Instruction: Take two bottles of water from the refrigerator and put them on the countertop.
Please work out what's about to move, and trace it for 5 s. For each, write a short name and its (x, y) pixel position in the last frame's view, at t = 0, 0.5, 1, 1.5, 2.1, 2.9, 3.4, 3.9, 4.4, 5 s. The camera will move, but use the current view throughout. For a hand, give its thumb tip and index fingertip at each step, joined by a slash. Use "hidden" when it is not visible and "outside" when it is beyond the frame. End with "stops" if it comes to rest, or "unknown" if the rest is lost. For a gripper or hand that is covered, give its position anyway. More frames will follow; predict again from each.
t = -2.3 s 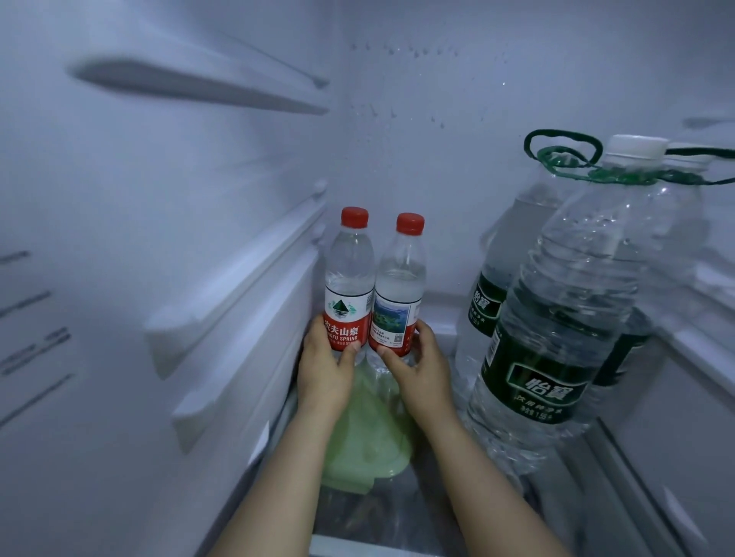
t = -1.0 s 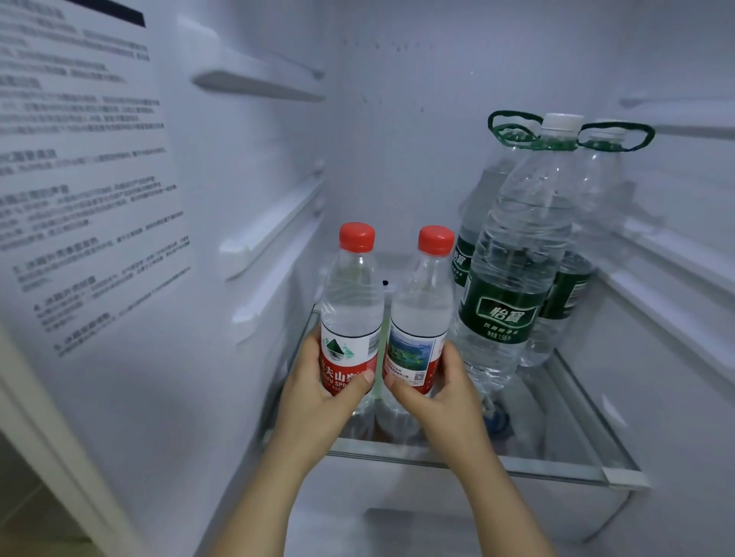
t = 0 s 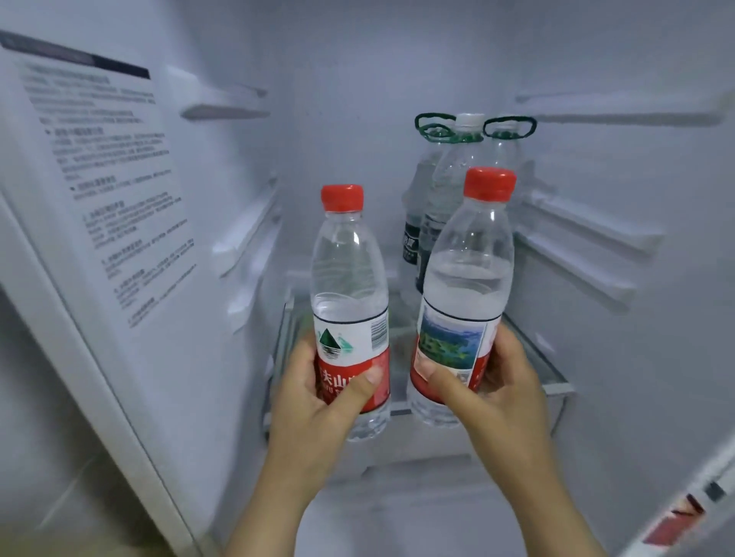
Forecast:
small red-capped water bottle: (350, 315) (490, 418) hidden hidden hidden hidden hidden hidden hidden hidden
small red-capped water bottle: (463, 303) outside hidden hidden hidden hidden hidden hidden hidden hidden
left hand: (382, 379)/(356, 325) outside/(492, 426) unknown
right hand: (419, 372)/(448, 317) outside/(674, 501) unknown

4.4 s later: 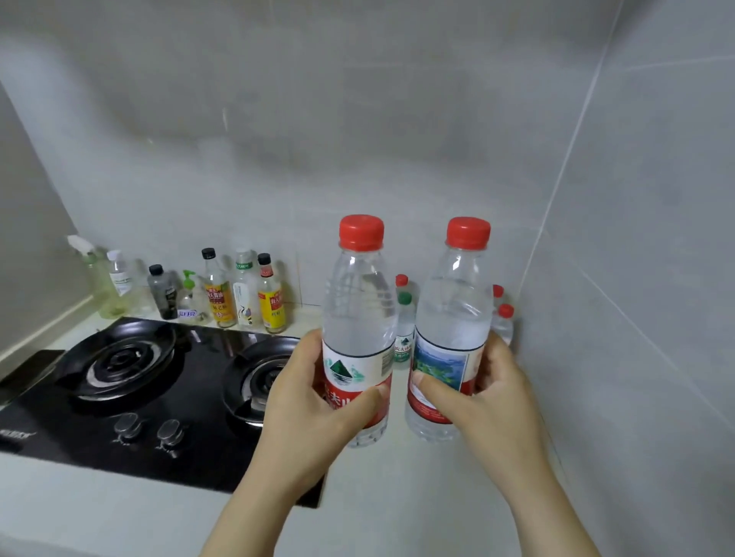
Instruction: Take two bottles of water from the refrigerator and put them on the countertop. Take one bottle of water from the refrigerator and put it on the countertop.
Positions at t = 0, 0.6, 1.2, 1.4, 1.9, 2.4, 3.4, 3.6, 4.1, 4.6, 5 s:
small red-capped water bottle: (358, 338) (358, 340) (359, 364) (356, 364) (360, 365) (364, 367) (362, 349) (365, 350) (365, 350) hidden hidden
small red-capped water bottle: (450, 333) (422, 337) (408, 353) (405, 352) (404, 351) (399, 351) (399, 352) (399, 352) (399, 352) hidden hidden
left hand: (384, 399)/(365, 342) (365, 360)/(352, 328) (365, 371)/(351, 351) (366, 369)/(352, 350) (370, 360)/(357, 347) (372, 360)/(359, 349) (362, 351)/(352, 335) (356, 348)/(348, 332) (261, 378)/(251, 358) outside unknown
right hand: (413, 387)/(442, 335) (389, 361)/(415, 326) (387, 369)/(406, 346) (385, 366)/(405, 345) (385, 362)/(403, 344) (382, 361)/(398, 343) (393, 367)/(392, 361) (381, 355)/(378, 344) (285, 369)/(281, 356) outside unknown

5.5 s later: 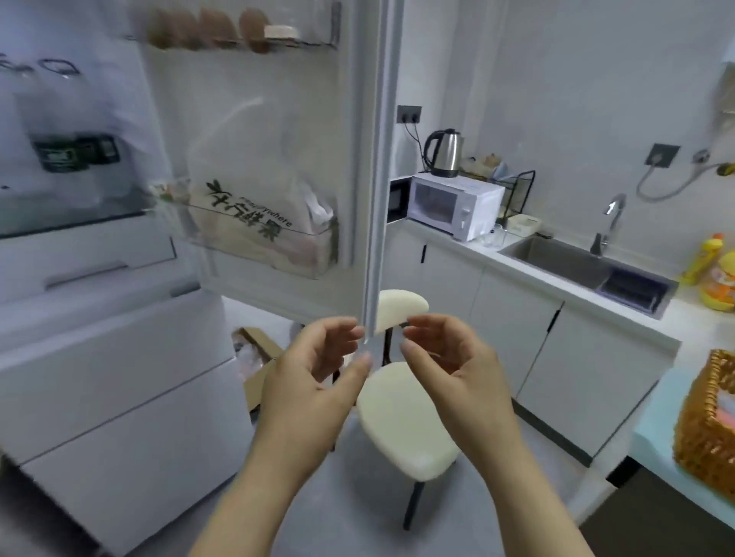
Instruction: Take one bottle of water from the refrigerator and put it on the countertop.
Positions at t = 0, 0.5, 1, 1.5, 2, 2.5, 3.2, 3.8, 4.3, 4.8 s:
left hand: (371, 354)/(369, 325) (165, 304)/(153, 278) (33, 250)/(15, 227) (26, 199)/(12, 181) outside outside (14, 111)/outside (32, 108)/(14, 104) (36, 114)/(23, 108) (36, 116)/(12, 105)
right hand: (406, 343)/(406, 324) (195, 285)/(187, 267) (63, 233)/(59, 218) (60, 183)/(55, 170) (42, 165)/(40, 155) (48, 157)/(48, 150) (47, 175)/(61, 156) (50, 181)/(64, 161) (47, 187)/(54, 165) (36, 185)/(57, 168)

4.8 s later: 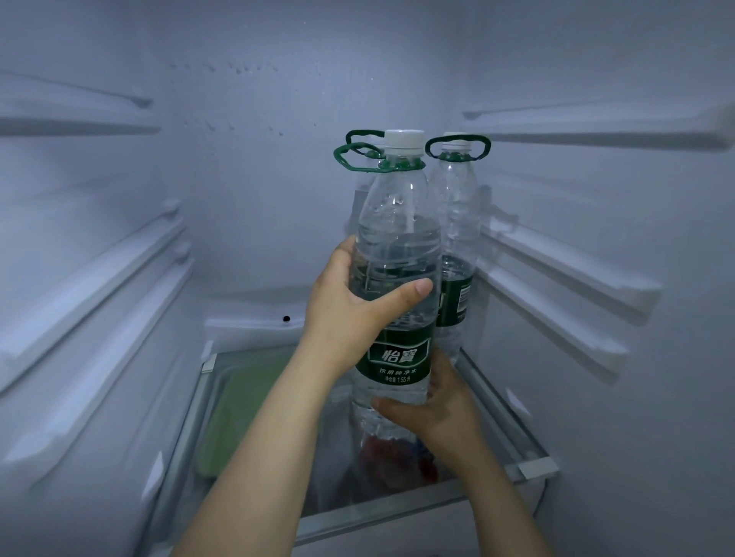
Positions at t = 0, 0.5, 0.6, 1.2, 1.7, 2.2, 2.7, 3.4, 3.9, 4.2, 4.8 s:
large green-label water bottle with handle: (395, 287) (402, 293) (412, 298) outside hidden hidden hidden hidden hidden hidden hidden
left hand: (442, 286)/(381, 235) (458, 314)/(389, 229) (487, 338)/(387, 238) unknown
right hand: (370, 405)/(398, 345) (365, 462)/(390, 381) (372, 485)/(393, 400) outside unknown

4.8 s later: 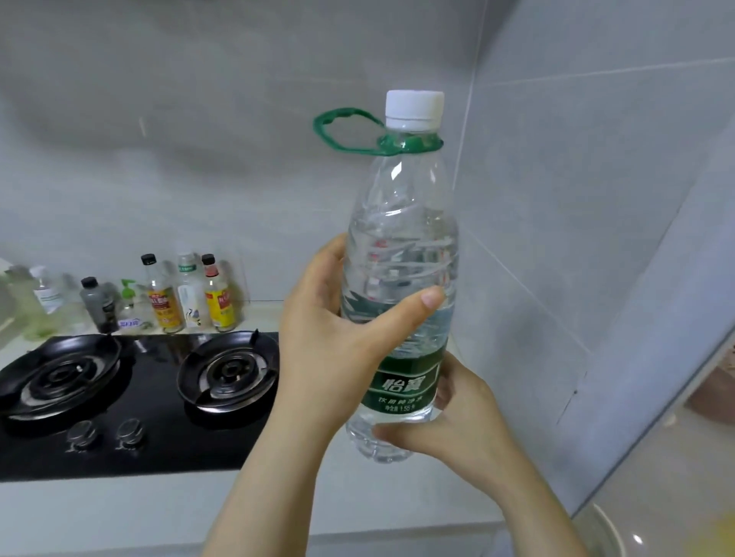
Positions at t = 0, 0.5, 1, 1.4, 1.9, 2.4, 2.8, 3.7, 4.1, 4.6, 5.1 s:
large green-label water bottle with handle: (400, 281) (410, 261) (402, 254) (400, 269) (389, 292) (387, 307) stops
left hand: (438, 298)/(396, 241) (429, 264)/(401, 224) (409, 250)/(390, 223) (410, 265)/(390, 237) (399, 284)/(385, 262) (394, 299)/(383, 277) (391, 307)/(382, 282) (391, 306)/(382, 280) (382, 301)/(376, 277) (333, 320)/(330, 293) (194, 390)/(171, 368)
right hand: (374, 439)/(395, 357) (385, 357)/(402, 308) (383, 325)/(397, 286) (385, 325)/(396, 289) (380, 341)/(389, 314) (378, 346)/(386, 324) (377, 346)/(385, 333) (381, 344)/(389, 321) (396, 341)/(399, 327) (363, 323)/(362, 309) (231, 359)/(215, 349)

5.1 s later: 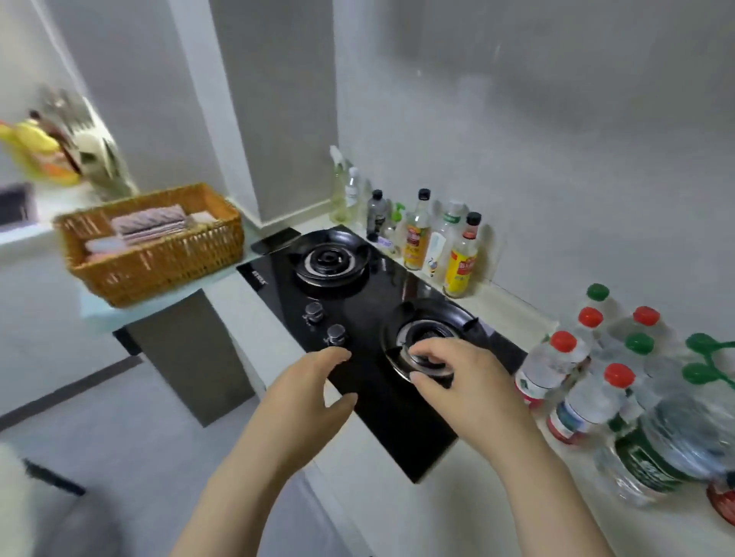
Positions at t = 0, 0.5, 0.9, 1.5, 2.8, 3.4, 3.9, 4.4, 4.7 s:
left hand: (351, 384)/(350, 340) outside unknown
right hand: (406, 374)/(399, 348) outside unknown

